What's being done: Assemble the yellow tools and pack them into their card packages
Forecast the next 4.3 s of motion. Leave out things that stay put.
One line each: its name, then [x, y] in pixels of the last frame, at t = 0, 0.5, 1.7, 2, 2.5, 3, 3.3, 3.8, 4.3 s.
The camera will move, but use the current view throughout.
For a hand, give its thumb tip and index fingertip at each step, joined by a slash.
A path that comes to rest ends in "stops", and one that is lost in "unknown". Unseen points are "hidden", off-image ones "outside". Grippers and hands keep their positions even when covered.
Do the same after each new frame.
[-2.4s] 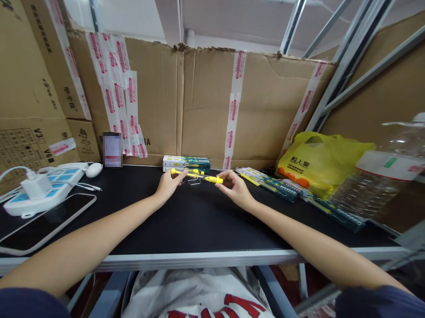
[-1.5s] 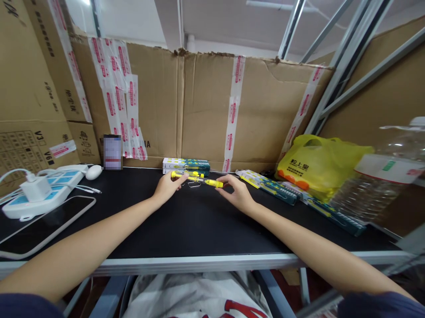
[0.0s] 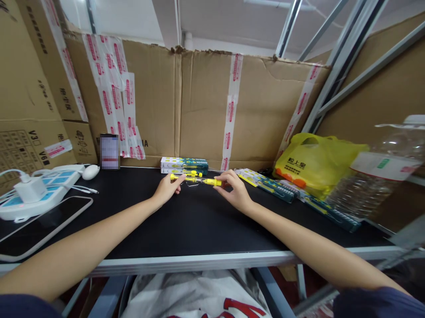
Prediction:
yellow tube spring scale with hook: [196, 179] [196, 181] [214, 182] [217, 184] [218, 182] [208, 170] [206, 172] [204, 174] [203, 176]
left hand: [188, 175]/[179, 182] [188, 176]/[179, 182] [201, 203]/[207, 188] [201, 208]/[214, 199] [203, 203]/[213, 192] [189, 169]/[182, 172] [186, 168]/[180, 173] [181, 168]/[176, 173] [182, 171]/[175, 174]
right hand: [215, 187]/[214, 181] [214, 189]/[216, 186] [228, 169]/[229, 165] [228, 167]/[227, 165] [231, 163]/[228, 165] [231, 165]/[231, 167] [228, 169]/[228, 169] [222, 178]/[223, 173] [219, 181]/[224, 174]

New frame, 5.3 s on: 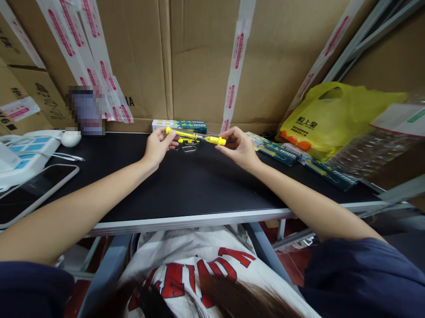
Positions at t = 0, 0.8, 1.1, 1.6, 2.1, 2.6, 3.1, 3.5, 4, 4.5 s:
left hand: [175, 132]/[173, 130] [178, 131]/[172, 131] [175, 132]/[172, 127] [177, 136]/[173, 126] [177, 138]/[174, 130] [177, 138]/[176, 131] [177, 138]/[175, 130] [178, 140]/[176, 136] [180, 143]/[172, 141] [180, 139]/[177, 133]

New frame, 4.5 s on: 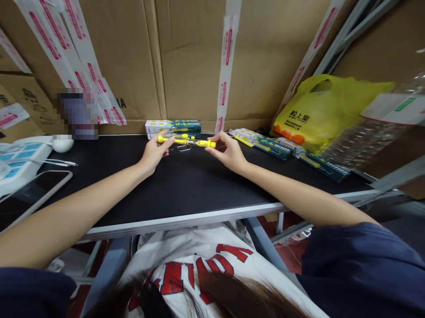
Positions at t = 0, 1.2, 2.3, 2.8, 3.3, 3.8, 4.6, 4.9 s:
yellow tube spring scale with hook: [187, 141] [187, 141] [187, 142] [187, 142] [187, 143] [187, 140] [187, 146] [190, 155]
left hand: [174, 138]/[171, 133] [175, 140]/[171, 134] [176, 142]/[171, 136] [176, 141]/[171, 135] [175, 142]/[171, 136] [176, 140]/[169, 138] [178, 146]/[179, 149] [193, 159]/[197, 153]
right hand: [205, 149]/[211, 144] [206, 148]/[213, 144] [205, 151]/[212, 145] [205, 150]/[211, 144] [205, 153]/[211, 147] [207, 148]/[210, 140] [203, 151]/[208, 143] [197, 160]/[200, 150]

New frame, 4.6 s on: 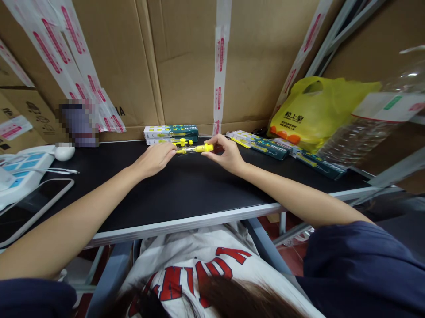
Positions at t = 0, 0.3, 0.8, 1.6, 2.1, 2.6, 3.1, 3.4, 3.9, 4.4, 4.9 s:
yellow tube spring scale with hook: [185, 151] [188, 159] [161, 158] [171, 157] [176, 159] [175, 156] [170, 163] [169, 164] [169, 165] [172, 158] [169, 166]
bent metal wire handle: [183, 153] [183, 153] [183, 153] [192, 159] [195, 160] [195, 160] [194, 158] [196, 159] [200, 163] [193, 161] [191, 152]
left hand: [176, 151]/[178, 153] [191, 163]/[195, 157] [171, 137]/[170, 143] [183, 145]/[183, 144] [187, 153]/[189, 154] [185, 152]/[187, 152] [178, 144]/[179, 148] [180, 149]/[180, 153] [183, 156]/[181, 157] [181, 153]/[181, 153] [184, 155]/[182, 159]
right hand: [200, 155]/[205, 147] [195, 164]/[197, 155] [194, 160]/[190, 154] [198, 160]/[197, 161] [189, 157]/[187, 148] [192, 161]/[186, 150] [199, 158]/[199, 160] [203, 160]/[201, 162] [207, 165]/[205, 166] [197, 160]/[196, 157] [189, 150]/[192, 151]

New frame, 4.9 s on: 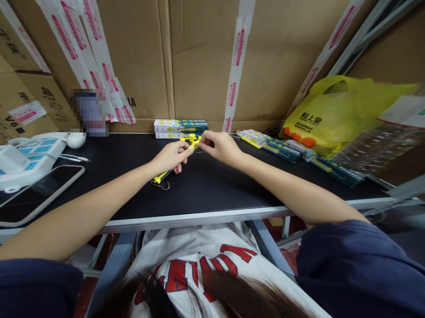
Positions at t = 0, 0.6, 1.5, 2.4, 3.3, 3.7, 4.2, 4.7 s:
yellow tube spring scale with hook: [178, 160] [179, 166] [176, 170] [180, 163] [174, 160] [180, 153] [183, 148] [184, 155]
bent metal wire handle: [201, 148] [202, 152] [199, 155] [201, 129] [200, 128] [204, 125] [203, 143] [212, 147]
left hand: [194, 150]/[191, 154] [197, 152]/[194, 158] [200, 152]/[192, 159] [192, 138]/[193, 150] [188, 133]/[192, 151] [190, 135]/[196, 145] [193, 144]/[196, 142] [198, 148]/[196, 155]
right hand: [199, 145]/[202, 146] [199, 147]/[200, 148] [198, 150]/[196, 151] [192, 141]/[203, 142] [194, 142]/[200, 143] [200, 133]/[202, 137] [198, 140]/[198, 140] [201, 139]/[202, 143]

